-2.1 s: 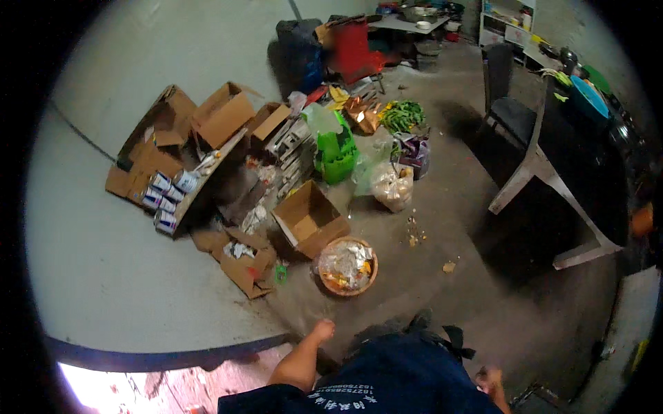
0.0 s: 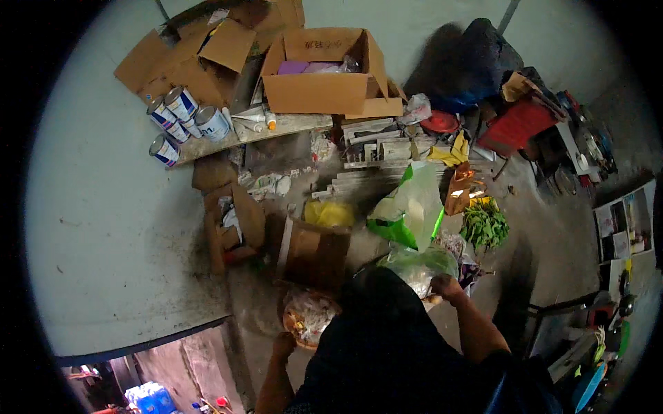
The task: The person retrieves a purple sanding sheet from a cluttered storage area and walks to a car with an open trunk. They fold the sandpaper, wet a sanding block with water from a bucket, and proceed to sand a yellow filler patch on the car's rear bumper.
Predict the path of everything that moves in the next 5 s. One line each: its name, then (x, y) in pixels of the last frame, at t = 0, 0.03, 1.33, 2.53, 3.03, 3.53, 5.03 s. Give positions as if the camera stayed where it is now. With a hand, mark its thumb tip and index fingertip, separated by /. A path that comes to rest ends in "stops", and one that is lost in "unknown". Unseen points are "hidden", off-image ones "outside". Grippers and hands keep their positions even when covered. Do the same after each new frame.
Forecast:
purple sandpaper sheet: (311, 68) (311, 68) (311, 68) (307, 71) (309, 76) (308, 74) (200, 203)
left hand: (293, 339)/(293, 340) (293, 338)/(293, 339) (280, 216)/(277, 220) (293, 214)/(293, 219) (297, 222)/(297, 228) (298, 225)/(299, 231) (243, 186)/(245, 183)
right hand: (431, 283)/(434, 285) (431, 280)/(434, 282) (292, 81)/(289, 79) (309, 79)/(314, 77) (314, 81)/(320, 81) (310, 78)/(316, 78) (265, 159)/(245, 169)

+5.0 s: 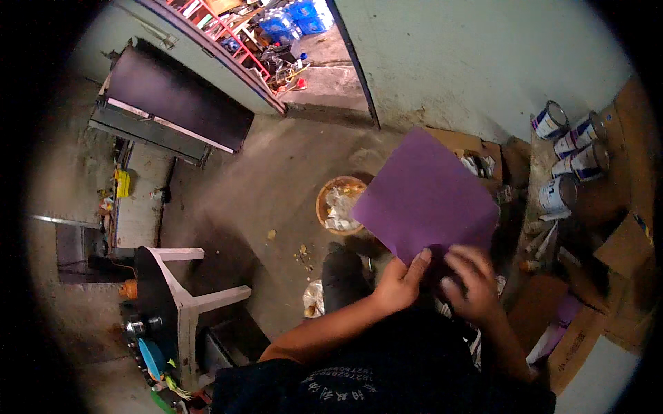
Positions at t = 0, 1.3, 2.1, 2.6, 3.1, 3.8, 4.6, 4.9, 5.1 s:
purple sandpaper sheet: (425, 199) (212, 196) (179, 209) (170, 218) (161, 223) (149, 198) (185, 113) (203, 84) (215, 71)
left hand: (426, 251)/(435, 250) (205, 213)/(199, 205) (186, 217)/(183, 219) (171, 224)/(162, 228) (164, 240)/(172, 254) (146, 206)/(151, 201) (178, 120)/(185, 119) (179, 90)/(186, 90) (172, 66)/(173, 63)
right hand: (446, 281)/(449, 255) (229, 176)/(228, 159) (188, 185)/(179, 196) (178, 202)/(175, 209) (158, 215)/(159, 209) (154, 196)/(156, 181) (188, 116)/(194, 105) (204, 88)/(211, 76) (213, 74)/(220, 65)

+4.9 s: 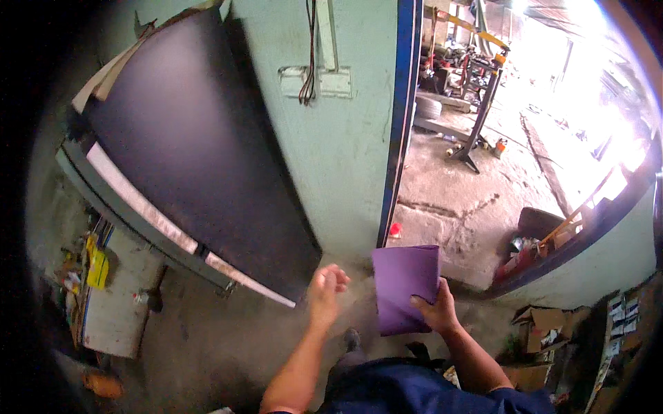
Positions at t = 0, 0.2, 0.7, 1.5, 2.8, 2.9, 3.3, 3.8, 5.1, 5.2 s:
purple sandpaper sheet: (405, 289) (435, 271) (480, 265) (517, 184) (545, 126) (546, 125) (541, 116) (542, 110) (549, 101) (547, 99)
left hand: (330, 269)/(338, 269) (303, 182)/(296, 170) (302, 98)/(279, 87) (514, 177)/(515, 174) (543, 121)/(543, 122) (544, 118)/(543, 119) (536, 109)/(534, 110) (536, 105)/(536, 107) (547, 96)/(546, 98) (546, 93)/(545, 96)
right hand: (412, 300)/(427, 280) (436, 281)/(450, 267) (482, 273)/(495, 266) (518, 195)/(525, 194) (546, 131)/(551, 132) (547, 130)/(552, 130) (552, 124)/(551, 130) (546, 115)/(544, 116) (551, 111)/(550, 111) (550, 108)/(548, 109)

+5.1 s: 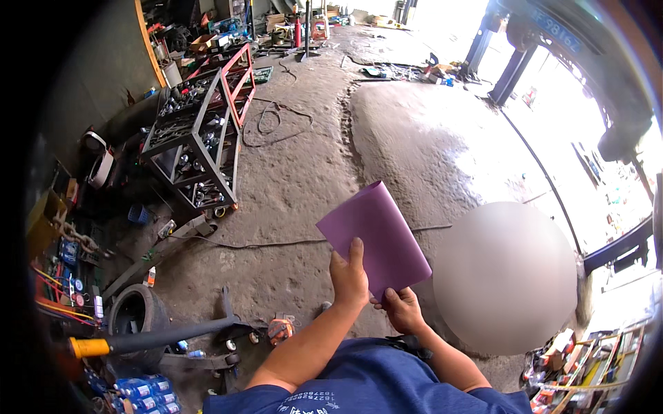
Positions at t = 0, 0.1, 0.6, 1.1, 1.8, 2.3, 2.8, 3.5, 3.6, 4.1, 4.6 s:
purple sandpaper sheet: (375, 238) (366, 222) (344, 167) (352, 114) (322, 79) (302, 65) (308, 57) (319, 43) (319, 42) (321, 33) (327, 23)
left hand: (358, 241)/(357, 233) (348, 220)/(352, 219) (331, 168)/(332, 169) (344, 114)/(340, 117) (313, 76)/(312, 80) (294, 60)/(295, 61) (301, 54)/(300, 55) (313, 40)/(312, 41) (313, 39)/(312, 39) (316, 29)/(316, 30) (323, 20)/(322, 21)
right hand: (389, 290)/(381, 285) (380, 275)/(373, 270) (402, 184)/(399, 179) (367, 99)/(360, 101) (338, 74)/(335, 78) (316, 63)/(316, 68) (322, 59)/(321, 64) (332, 46)/(331, 50) (332, 46)/(332, 50) (332, 39)/(331, 42) (337, 29)/(337, 31)

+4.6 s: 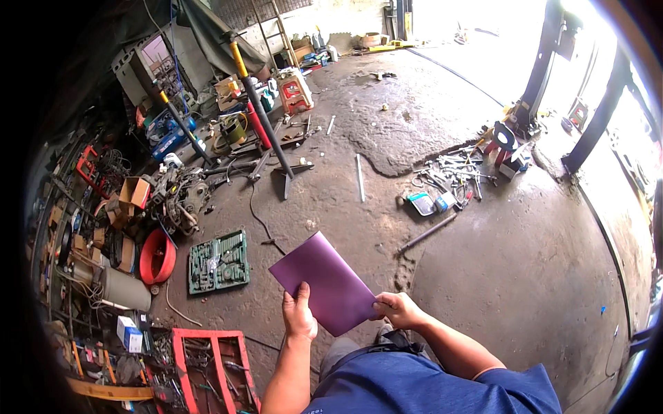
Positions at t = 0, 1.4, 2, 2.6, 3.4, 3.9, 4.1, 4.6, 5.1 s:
purple sandpaper sheet: (325, 283) (338, 86) (329, 66) (337, 55) (341, 38) (332, 31) (328, 31) (323, 27) (310, 31)
left hand: (305, 283)/(303, 272) (331, 83)/(332, 83) (324, 67)/(325, 67) (333, 55)/(333, 56) (336, 36)/(336, 37) (327, 30)/(328, 30) (325, 30)/(325, 31) (320, 27)/(317, 25) (308, 32)/(307, 31)
right hand: (375, 305)/(372, 305) (350, 81)/(349, 84) (339, 57)/(339, 58) (346, 48)/(347, 50) (347, 34)/(348, 36) (337, 29)/(338, 30) (335, 29)/(335, 31) (326, 27)/(325, 27) (311, 30)/(309, 30)

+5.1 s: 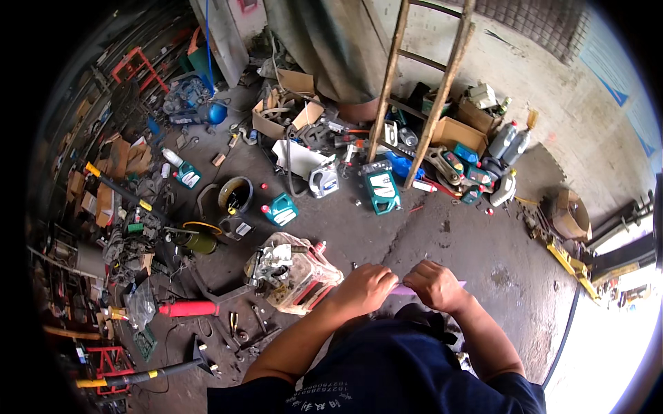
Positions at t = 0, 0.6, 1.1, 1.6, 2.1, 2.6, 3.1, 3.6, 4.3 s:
purple sandpaper sheet: (404, 289) (388, 179) (330, 141) (248, 131) (215, 131) (204, 110) (201, 86) (197, 72) (219, 51)
left hand: (392, 285)/(391, 282) (380, 183)/(378, 181) (326, 142)/(323, 141) (247, 132)/(245, 132) (214, 132)/(212, 133) (203, 113)/(202, 113) (195, 86)/(194, 87) (192, 71)/(191, 71) (212, 51)/(212, 48)
right hand: (414, 288)/(410, 281) (396, 177)/(388, 172) (336, 138)/(331, 135) (257, 130)/(253, 128) (220, 128)/(217, 127) (208, 108)/(204, 108) (206, 85)/(204, 85) (205, 71)/(205, 70) (227, 51)/(227, 50)

